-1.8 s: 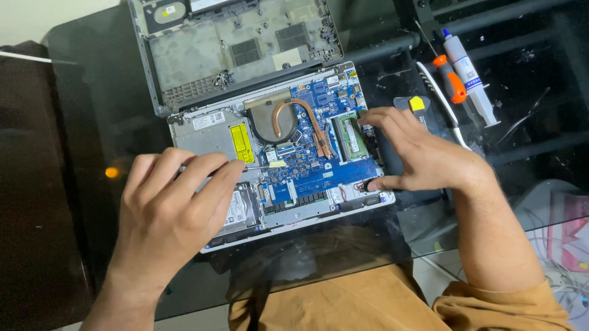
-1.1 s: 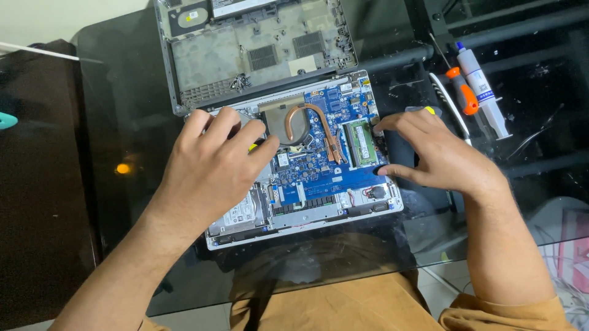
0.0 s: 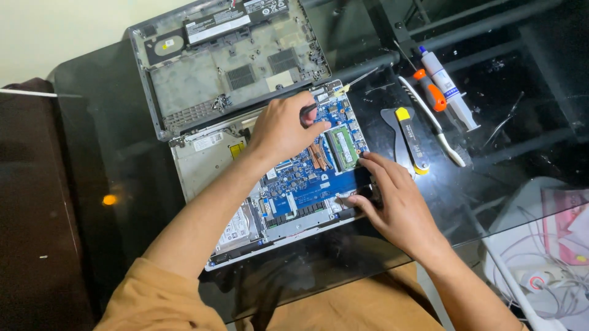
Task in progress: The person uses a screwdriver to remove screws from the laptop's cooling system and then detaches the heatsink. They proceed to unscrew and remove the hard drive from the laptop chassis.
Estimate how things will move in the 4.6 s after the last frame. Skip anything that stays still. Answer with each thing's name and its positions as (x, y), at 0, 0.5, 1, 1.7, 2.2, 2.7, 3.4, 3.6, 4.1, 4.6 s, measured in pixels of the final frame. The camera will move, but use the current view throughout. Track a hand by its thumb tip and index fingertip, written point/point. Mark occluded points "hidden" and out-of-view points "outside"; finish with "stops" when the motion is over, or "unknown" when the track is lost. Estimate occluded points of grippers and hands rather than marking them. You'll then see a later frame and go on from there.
black-handled screwdriver with yellow tape: (335, 94) (349, 101) (347, 97) (350, 104) (344, 91) (262, 161) (164, 145) (171, 142) (182, 142) (193, 136)
green RAM module: (343, 148) (343, 148) (343, 148) (343, 148) (343, 148) (343, 147) (311, 58) (285, 60) (277, 69) (272, 73)
left hand: (325, 124)/(312, 123) (339, 123)/(327, 119) (335, 124)/(326, 120) (336, 122)/(329, 122) (335, 118)/(328, 119) (267, 182)/(263, 184) (182, 161)/(183, 165) (185, 161)/(185, 164) (192, 161)/(191, 163) (177, 161)/(186, 159)
right hand: (348, 198)/(359, 159) (353, 196)/(363, 165) (354, 193)/(358, 166) (352, 192)/(356, 168) (351, 194)/(362, 165) (348, 147)/(358, 131) (317, 48)/(314, 43) (288, 47)/(280, 50) (275, 56)/(271, 59) (304, 113)/(297, 96)

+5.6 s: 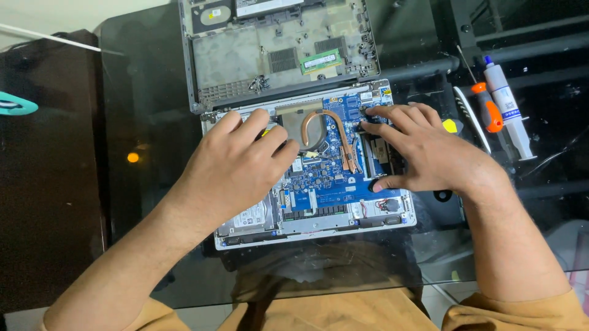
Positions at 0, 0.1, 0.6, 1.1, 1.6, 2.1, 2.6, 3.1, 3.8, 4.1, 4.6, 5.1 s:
black-handled screwdriver with yellow tape: (304, 154) (304, 154) hidden hidden hidden hidden hidden hidden hidden hidden hidden (288, 145)
left hand: (276, 143)/(281, 146) (278, 145)/(284, 144) (310, 137)/(290, 161) (344, 150)/(320, 170) (329, 135)/(352, 158) (354, 140)/(344, 145) (354, 142)/(343, 138) (355, 144)/(347, 136) (352, 147)/(349, 140) (347, 143)/(343, 138) (344, 134)/(335, 138) (261, 135)/(238, 148)
right hand: (376, 191)/(362, 124) (377, 192)/(362, 123) (377, 191)/(361, 124) (375, 193)/(368, 128) (377, 192)/(372, 124) (378, 189)/(367, 122) (378, 189)/(369, 117) (378, 190)/(366, 118) (378, 190)/(366, 118) (378, 190)/(366, 118) (379, 189)/(369, 121) (368, 172)/(364, 129)

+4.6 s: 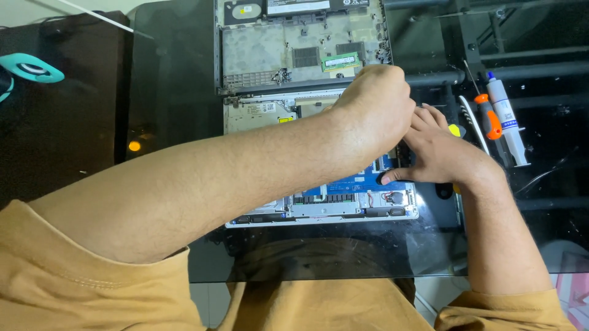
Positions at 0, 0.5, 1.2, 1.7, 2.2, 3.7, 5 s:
black-handled screwdriver with yellow tape: hidden (312, 125) (329, 143) (351, 149) (354, 150) hidden hidden
left hand: (361, 124)/(352, 127) (289, 113)/(266, 123) (309, 132)/(309, 134) (329, 131)/(332, 139) (333, 135)/(337, 137) (401, 149)/(391, 167) (392, 144)/(393, 144)
right hand: (385, 183)/(380, 119) (380, 162)/(379, 123) (380, 183)/(372, 128) (382, 181)/(371, 129) (382, 181)/(369, 130) (395, 158)/(384, 137) (393, 163)/(390, 152)

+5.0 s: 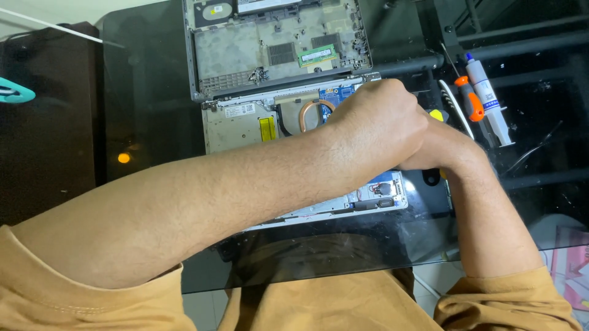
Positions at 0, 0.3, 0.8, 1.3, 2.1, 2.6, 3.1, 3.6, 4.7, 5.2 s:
left hand: (374, 137)/(376, 137) (374, 132)/(378, 138) (371, 136)/(352, 129) (335, 92)/(338, 101) (337, 98)/(338, 98) (369, 106)/(352, 116) (369, 101)/(352, 98) (377, 102)/(363, 97) (387, 103)/(381, 99) (298, 85)/(289, 65)
right hand: (379, 155)/(376, 144) (380, 157)/(378, 150) (371, 169)/(365, 143) (365, 171)/(361, 117) (367, 171)/(361, 107) (365, 181)/(352, 115) (366, 180)/(358, 106) (365, 178)/(350, 119) (365, 179)/(356, 128) (359, 160)/(356, 96)

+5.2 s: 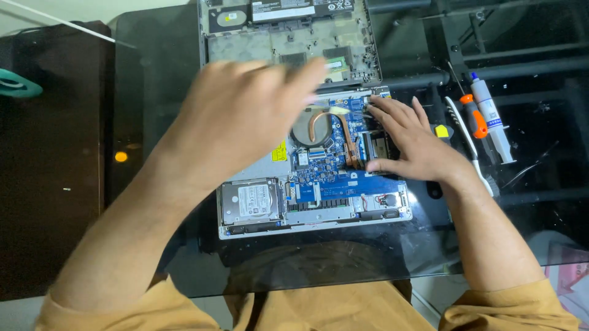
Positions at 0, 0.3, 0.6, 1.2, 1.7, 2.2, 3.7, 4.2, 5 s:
black-handled screwdriver with yellow tape: (327, 109) (223, 125) (219, 130) (218, 133) (223, 130) (228, 133) (221, 131) (222, 121) (250, 108)
left hand: (318, 93)/(311, 74) (190, 133)/(186, 125) (191, 138)/(186, 129) (191, 140)/(187, 133) (198, 139)/(201, 135) (203, 140)/(205, 137) (196, 137)/(198, 134) (199, 130)/(198, 123) (221, 101)/(230, 104)
right hand: (368, 169)/(366, 106) (350, 129)/(352, 105) (343, 117)/(344, 99) (343, 117)/(345, 110) (341, 115)/(347, 113) (343, 114)/(346, 112) (330, 136)/(334, 137) stops

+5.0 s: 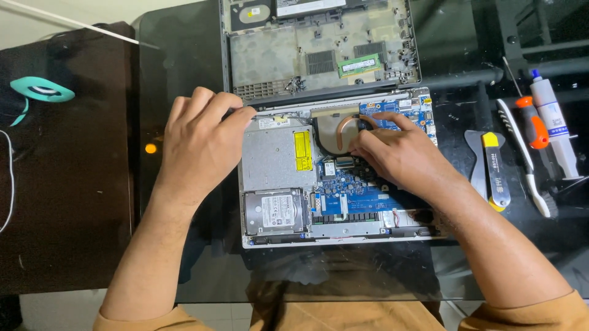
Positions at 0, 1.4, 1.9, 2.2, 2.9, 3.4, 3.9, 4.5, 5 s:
black-handled screwdriver with yellow tape: (271, 119) hidden (306, 109) (307, 109) hidden hidden hidden (298, 104) (290, 151)
left hand: (241, 112)/(249, 115) (310, 91)/(284, 99) (296, 72)/(294, 76) (306, 78)/(297, 79) (315, 68)/(306, 80) (312, 71)/(298, 82) (315, 80)/(296, 84) (271, 73)/(262, 97) (254, 149)/(252, 158)
right hand: (357, 145)/(362, 148) (359, 148)/(362, 149) (359, 144)/(361, 148) (357, 145)/(361, 146) (362, 142)/(361, 147) (360, 141)/(361, 146) (361, 142)/(360, 145) (358, 147)/(362, 146) (349, 150)/(351, 131)

